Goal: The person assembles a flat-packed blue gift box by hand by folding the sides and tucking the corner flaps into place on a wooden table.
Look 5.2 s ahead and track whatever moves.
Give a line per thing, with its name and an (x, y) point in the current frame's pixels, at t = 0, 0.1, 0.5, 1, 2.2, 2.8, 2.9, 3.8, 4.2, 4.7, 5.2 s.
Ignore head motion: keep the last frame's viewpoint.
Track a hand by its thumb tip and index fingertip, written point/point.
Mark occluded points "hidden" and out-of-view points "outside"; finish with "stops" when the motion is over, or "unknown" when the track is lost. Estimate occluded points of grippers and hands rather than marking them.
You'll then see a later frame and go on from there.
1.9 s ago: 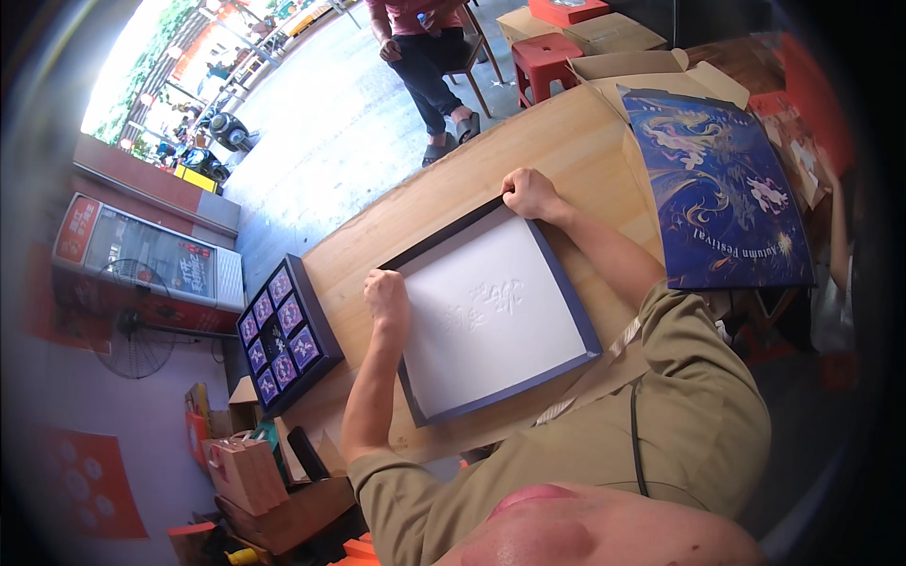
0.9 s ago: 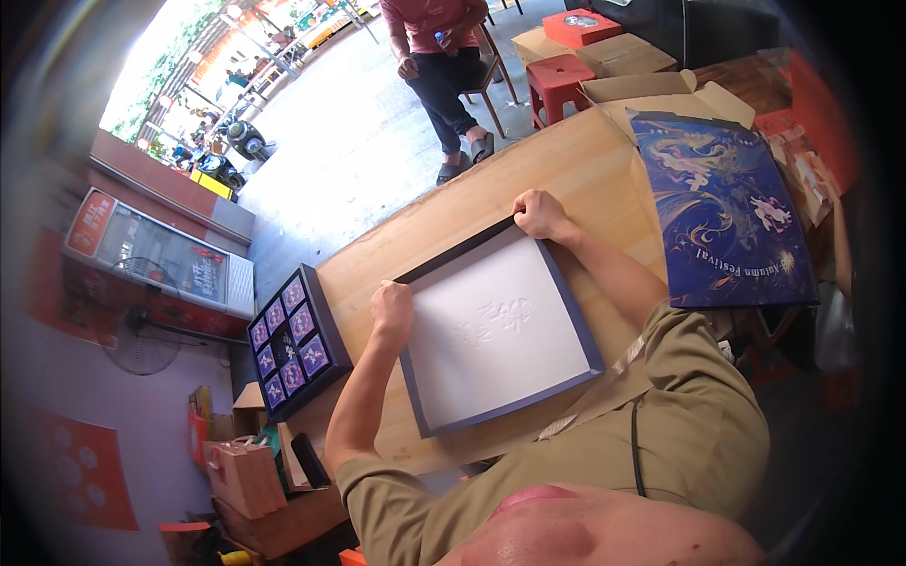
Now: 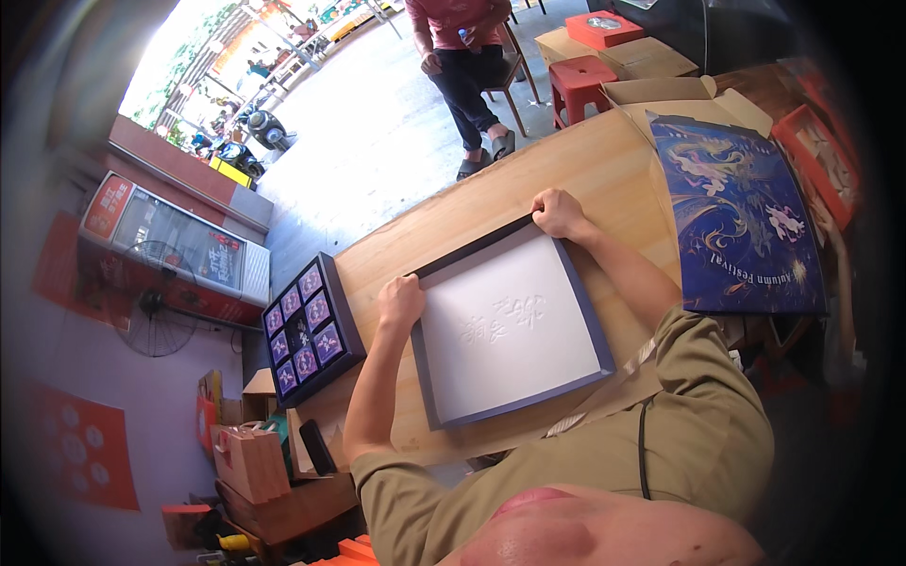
blue box lid with white interior: (507, 320) (507, 319) (505, 319) (499, 318) (483, 315) (475, 332) (475, 334) (478, 350) (488, 357) (503, 350) (503, 348)
left hand: (415, 288)/(411, 290) (415, 288)/(413, 290) (418, 285)/(415, 287) (413, 282)/(406, 276) (405, 266)/(405, 265) (407, 258)/(401, 263) (409, 256)/(402, 261) (456, 247)/(449, 248) (483, 241)/(475, 244) (518, 245)/(510, 246) (518, 244)/(510, 245)
right hand: (539, 212)/(535, 213) (540, 213)/(535, 214) (536, 211)/(533, 213) (538, 215)/(536, 214) (542, 224)/(539, 219) (554, 250)/(551, 246) (555, 254)/(554, 251) (550, 301)/(554, 293) (530, 283)/(542, 275) (527, 253)/(539, 248) (528, 253)/(540, 245)

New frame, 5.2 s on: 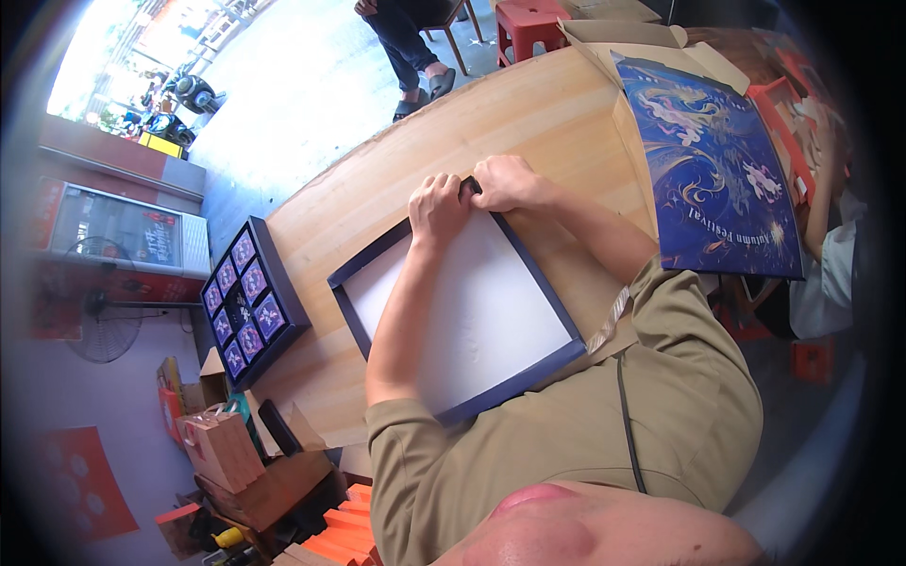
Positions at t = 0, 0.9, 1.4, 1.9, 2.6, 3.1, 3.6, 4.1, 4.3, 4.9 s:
blue box lid with white interior: (456, 301) (461, 297) (455, 292) (406, 262) (386, 264) (382, 265) (403, 272) (427, 289) (430, 283) (441, 270)
left hand: (466, 188)/(456, 189) (467, 183)/(460, 183) (472, 182)/(464, 182) (487, 183)/(484, 174) (471, 175)/(473, 180) (462, 173)/(468, 180) (498, 212)/(488, 192) (521, 240)/(514, 219) (532, 255)/(528, 231) (533, 326)/(548, 299)
right hand: (477, 197)/(490, 187) (476, 186)/(489, 181) (473, 180)/(470, 171) (471, 153)/(468, 147) (466, 157)/(451, 147) (467, 161)/(449, 153) (479, 166)/(458, 159) (496, 191)/(479, 186) (487, 195)/(466, 184) (477, 181)/(471, 159)

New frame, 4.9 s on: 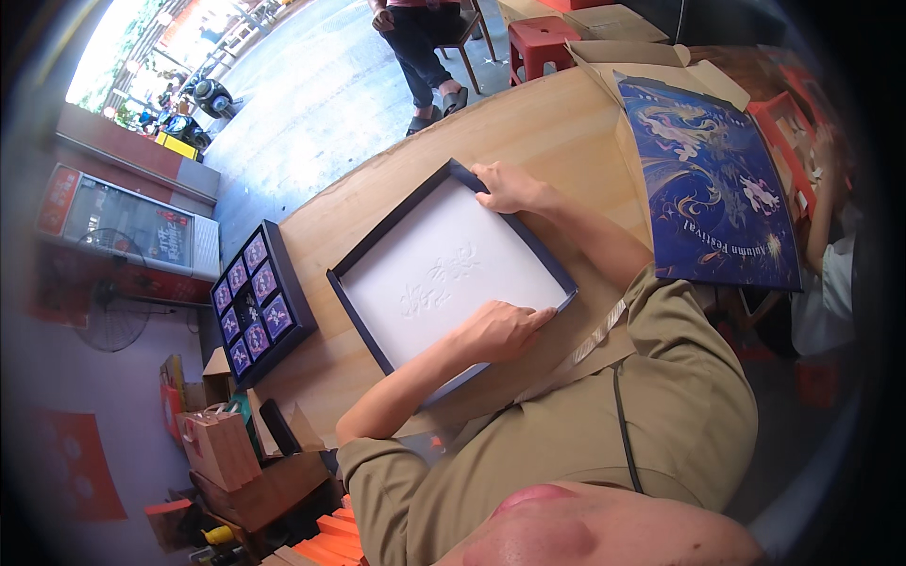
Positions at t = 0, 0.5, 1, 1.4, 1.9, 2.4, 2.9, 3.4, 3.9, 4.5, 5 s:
blue box lid with white interior: (446, 280) (449, 281) (448, 280) (455, 276) (469, 288) (467, 291) (469, 295) (468, 295) (474, 297) (481, 305) (484, 306)
left hand: (533, 336)/(548, 310) (518, 306)/(520, 285) (344, 266)/(331, 259) (344, 264)/(342, 256) (355, 267)/(352, 261) (357, 266)/(352, 263) (365, 273)/(354, 263) (356, 267)/(350, 266) (371, 263)/(364, 258) (382, 266)/(373, 267) (384, 270)/(379, 268)
right hand: (483, 196)/(478, 175) (487, 188)/(478, 165) (487, 190)/(478, 164) (495, 183)/(489, 163) (498, 177)/(493, 161) (497, 178)/(495, 166) (497, 176)/(498, 166) (491, 181)/(496, 168) (484, 191)/(482, 181) (480, 204)/(477, 195) (479, 207)/(477, 201)

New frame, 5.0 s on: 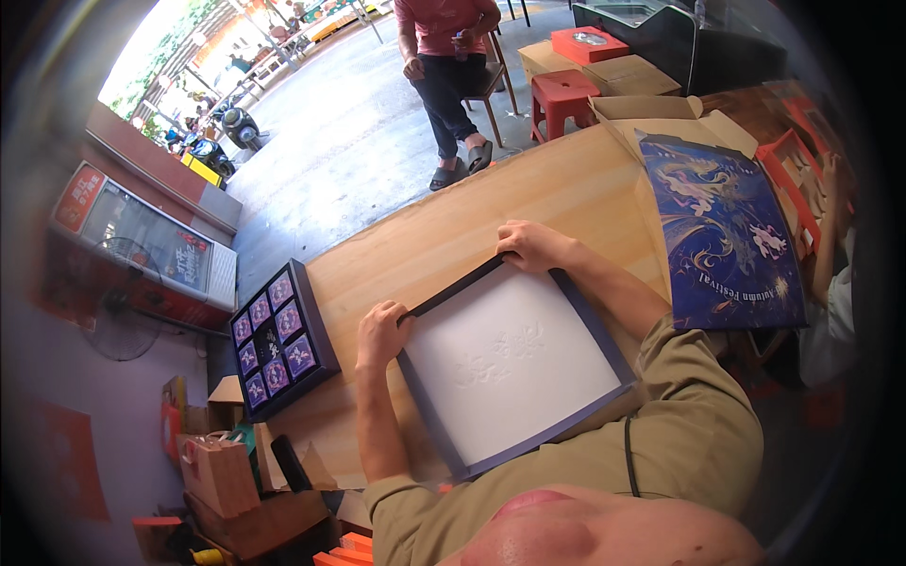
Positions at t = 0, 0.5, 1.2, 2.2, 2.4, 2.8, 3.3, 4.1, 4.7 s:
blue box lid with white interior: (507, 358) (515, 359) (509, 360) (501, 350) (499, 351) (494, 332) (490, 283) (462, 274) (435, 276)
left hand: (411, 318)/(405, 316) (428, 315)/(425, 300) (422, 319)/(413, 316) (414, 313)/(397, 315) (409, 311)/(395, 311) (398, 302)/(385, 291) (501, 377)/(504, 355) (514, 352)/(530, 340) (498, 333)/(474, 334)
right hand: (506, 261)/(504, 256) (503, 262)/(506, 248) (505, 268)/(507, 257) (519, 236)/(507, 227) (519, 232)/(507, 225) (526, 218)/(515, 210) (551, 192)/(541, 185) (512, 228)/(517, 224) (487, 275)/(517, 276)

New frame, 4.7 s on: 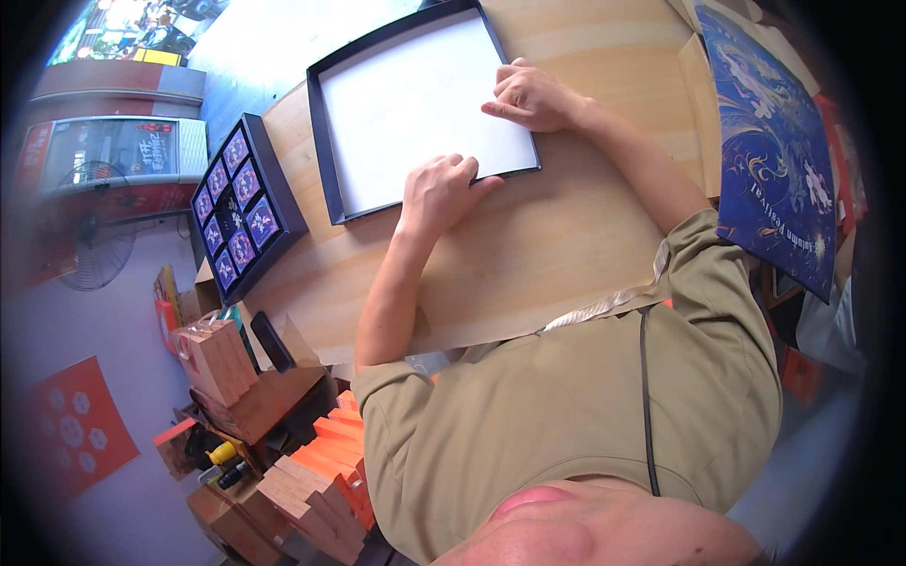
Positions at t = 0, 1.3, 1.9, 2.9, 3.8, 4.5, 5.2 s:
blue box lid with white interior: (416, 110) (440, 90) (440, 99) (441, 98) (429, 114) (417, 111) (405, 96)
left hand: (495, 181)/(465, 181) (434, 216)/(419, 198) (446, 224)/(420, 208) (452, 224)/(457, 224) (505, 232)/(496, 228) (532, 189)/(526, 185) (536, 131)/(533, 128)
right hand: (483, 111)/(522, 115) (517, 145)/(520, 134) (523, 145)/(525, 135) (493, 209)/(493, 200) (526, 183)/(520, 188) (536, 160)/(525, 159) (537, 120)/(520, 113)

